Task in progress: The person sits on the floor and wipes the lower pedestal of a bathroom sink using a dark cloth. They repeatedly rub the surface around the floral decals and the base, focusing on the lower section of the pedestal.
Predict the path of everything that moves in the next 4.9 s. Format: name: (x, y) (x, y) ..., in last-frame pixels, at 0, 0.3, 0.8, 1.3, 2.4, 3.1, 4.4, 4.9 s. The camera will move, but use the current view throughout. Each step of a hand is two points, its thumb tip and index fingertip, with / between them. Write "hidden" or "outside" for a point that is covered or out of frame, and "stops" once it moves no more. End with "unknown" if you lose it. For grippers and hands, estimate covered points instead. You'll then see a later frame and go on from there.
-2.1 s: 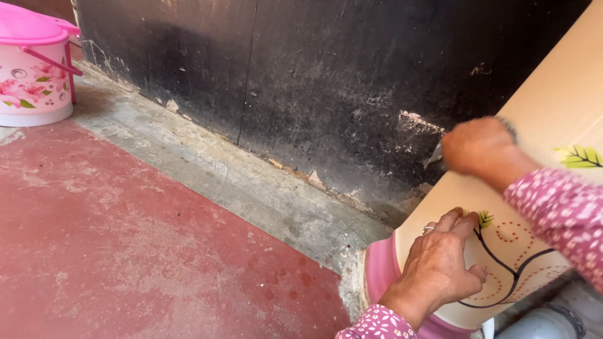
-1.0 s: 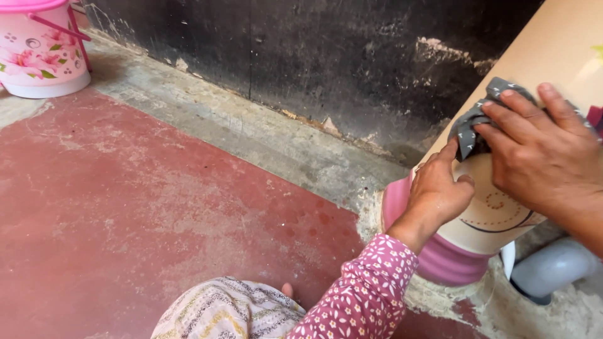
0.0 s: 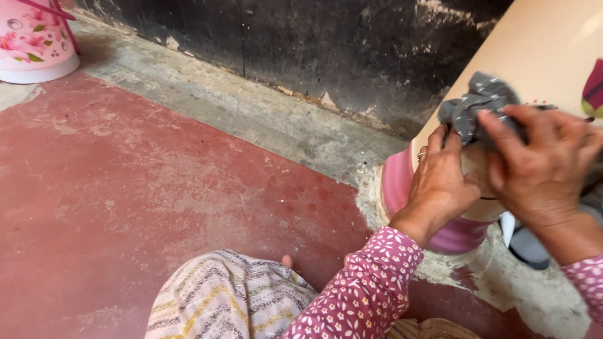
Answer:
dark grey patterned cloth: (481, 108) (471, 129) (503, 115) (485, 147) (514, 161) (493, 172) (455, 204) (582, 157)
left hand: (472, 180)/(455, 125) (476, 170)/(451, 142) (461, 174)/(488, 113) (468, 181)/(470, 132) (481, 195)/(515, 150) (487, 208)/(481, 172) (443, 224)/(450, 196) (551, 215)/(601, 163)
right hand: (502, 152)/(488, 125) (492, 172)/(477, 148) (525, 167)/(507, 141) (509, 179)/(493, 166) (537, 211)/(531, 190) (514, 210)/(506, 195) (465, 234)/(462, 213) (531, 197)/(567, 196)

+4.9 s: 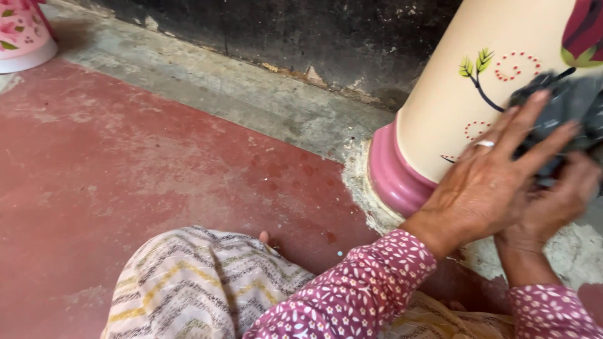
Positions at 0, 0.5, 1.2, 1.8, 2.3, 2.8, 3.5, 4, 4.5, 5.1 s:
dark grey patterned cloth: (563, 115) (516, 147) (514, 144) (562, 128) (578, 133) (555, 115) (556, 138) (527, 165) (561, 142) (535, 158)
left hand: (531, 177)/(578, 118) (472, 195)/(508, 154) (467, 210)/(505, 149) (487, 183)/(544, 143) (475, 178)/(536, 128) (474, 172)/(502, 116) (461, 164)/(507, 115) (458, 172)/(507, 117) (476, 180)/(510, 135) (472, 182)/(499, 145)
right hand: (516, 162)/(553, 159) (469, 171)/(508, 168) (480, 164)/(519, 163) (507, 159)/(529, 160) (537, 147)/(592, 143) (509, 155)/(544, 137) (538, 151)/(579, 133) (531, 160)/(530, 150) (509, 151)/(548, 150) (489, 160)/(520, 157)

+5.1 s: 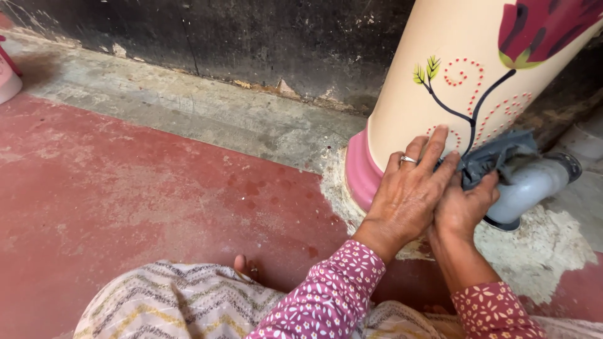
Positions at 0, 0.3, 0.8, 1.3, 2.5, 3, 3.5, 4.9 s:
dark grey patterned cloth: (495, 156) (483, 171) (559, 85) (514, 138) outside (559, 78) (566, 51) outside
left hand: (433, 188)/(454, 149) (439, 202)/(462, 152) (453, 181)/(483, 135) (446, 184)/(479, 128) (565, 100)/outside (537, 50)/outside (543, 20)/outside outside
right hand: (451, 161)/(481, 156) (476, 181)/(465, 165) (499, 132)/(535, 93) (503, 145)/(510, 123) (574, 57)/(576, 32) (557, 75)/(551, 48) (554, 52)/(562, 38) outside

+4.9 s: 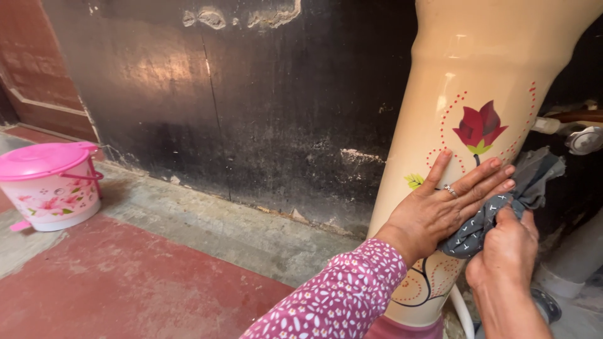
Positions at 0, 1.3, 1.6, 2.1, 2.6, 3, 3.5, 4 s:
dark grey patterned cloth: (504, 202) (535, 142) (541, 135) (529, 126) (538, 132) (479, 100) (446, 139) (436, 145)
left hand: (453, 212)/(512, 182) (446, 223)/(500, 189) (452, 216)/(502, 186) (452, 228)/(495, 197) (456, 239)/(502, 201) (462, 260)/(472, 205) (449, 251)/(472, 199) (451, 259)/(469, 212)
right hand: (503, 201)/(504, 185) (513, 161)/(522, 146) (527, 142)/(525, 134) (501, 162)/(531, 130) (514, 167)/(537, 149) (472, 145)/(485, 93) (472, 165)/(450, 133) (436, 184)/(412, 151)

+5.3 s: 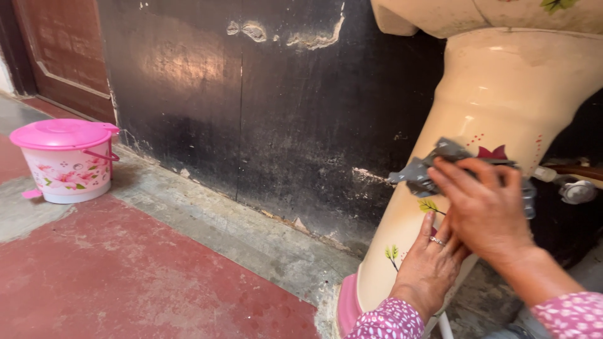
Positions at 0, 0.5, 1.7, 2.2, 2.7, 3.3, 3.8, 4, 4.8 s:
dark grey patterned cloth: (448, 168) (471, 207) (449, 223) (442, 221) (434, 220) (440, 222) (470, 194) (477, 214) (507, 240)
left hand: (446, 278)/(472, 239) (430, 318)/(445, 264) (450, 284)/(434, 242) (437, 285)/(426, 248) (430, 287)/(416, 254) (411, 286)/(415, 269) (467, 269)/(471, 235) (471, 280)/(477, 256) (469, 290)/(484, 267)
right hand: (453, 201)/(435, 172) (490, 230)/(463, 208) (457, 258)/(439, 232) (448, 253)/(432, 231) (434, 252)/(415, 225) (425, 252)/(403, 221) (465, 230)/(466, 199) (468, 251)/(480, 221) (480, 261)/(492, 247)

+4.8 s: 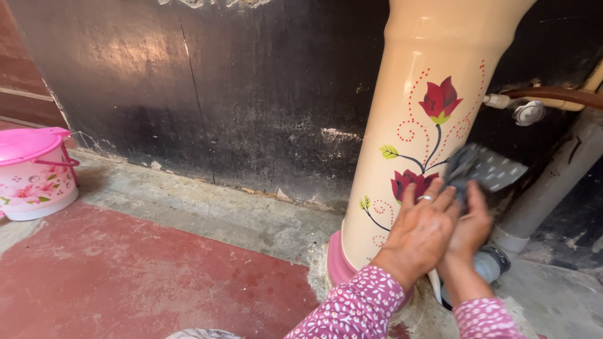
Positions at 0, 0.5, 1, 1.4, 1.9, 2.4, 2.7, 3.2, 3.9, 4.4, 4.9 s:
dark grey patterned cloth: (479, 169) (491, 160) (517, 106) (505, 124) (503, 119) (542, 55) (531, 68) (545, 41) (556, 19) (551, 26) (543, 33)
left hand: (445, 223)/(457, 198) (450, 195)/(465, 168) (479, 149)/(495, 131) (475, 133)/(492, 114) (489, 105)/(528, 75) (492, 100)/(528, 53) (489, 95)/(524, 47) (484, 95)/(528, 43) (486, 97)/(527, 43) (476, 100)/(525, 43) (482, 97)/(514, 51)
right hand: (455, 194)/(466, 179) (447, 185)/(468, 169) (481, 133)/(488, 123) (484, 134)/(485, 130) (515, 88)/(515, 80) (522, 72)/(522, 68) (525, 61)/(524, 57) (526, 51)/(530, 43) (539, 33)/(533, 27) (531, 51)/(535, 47) (537, 32)/(524, 33)

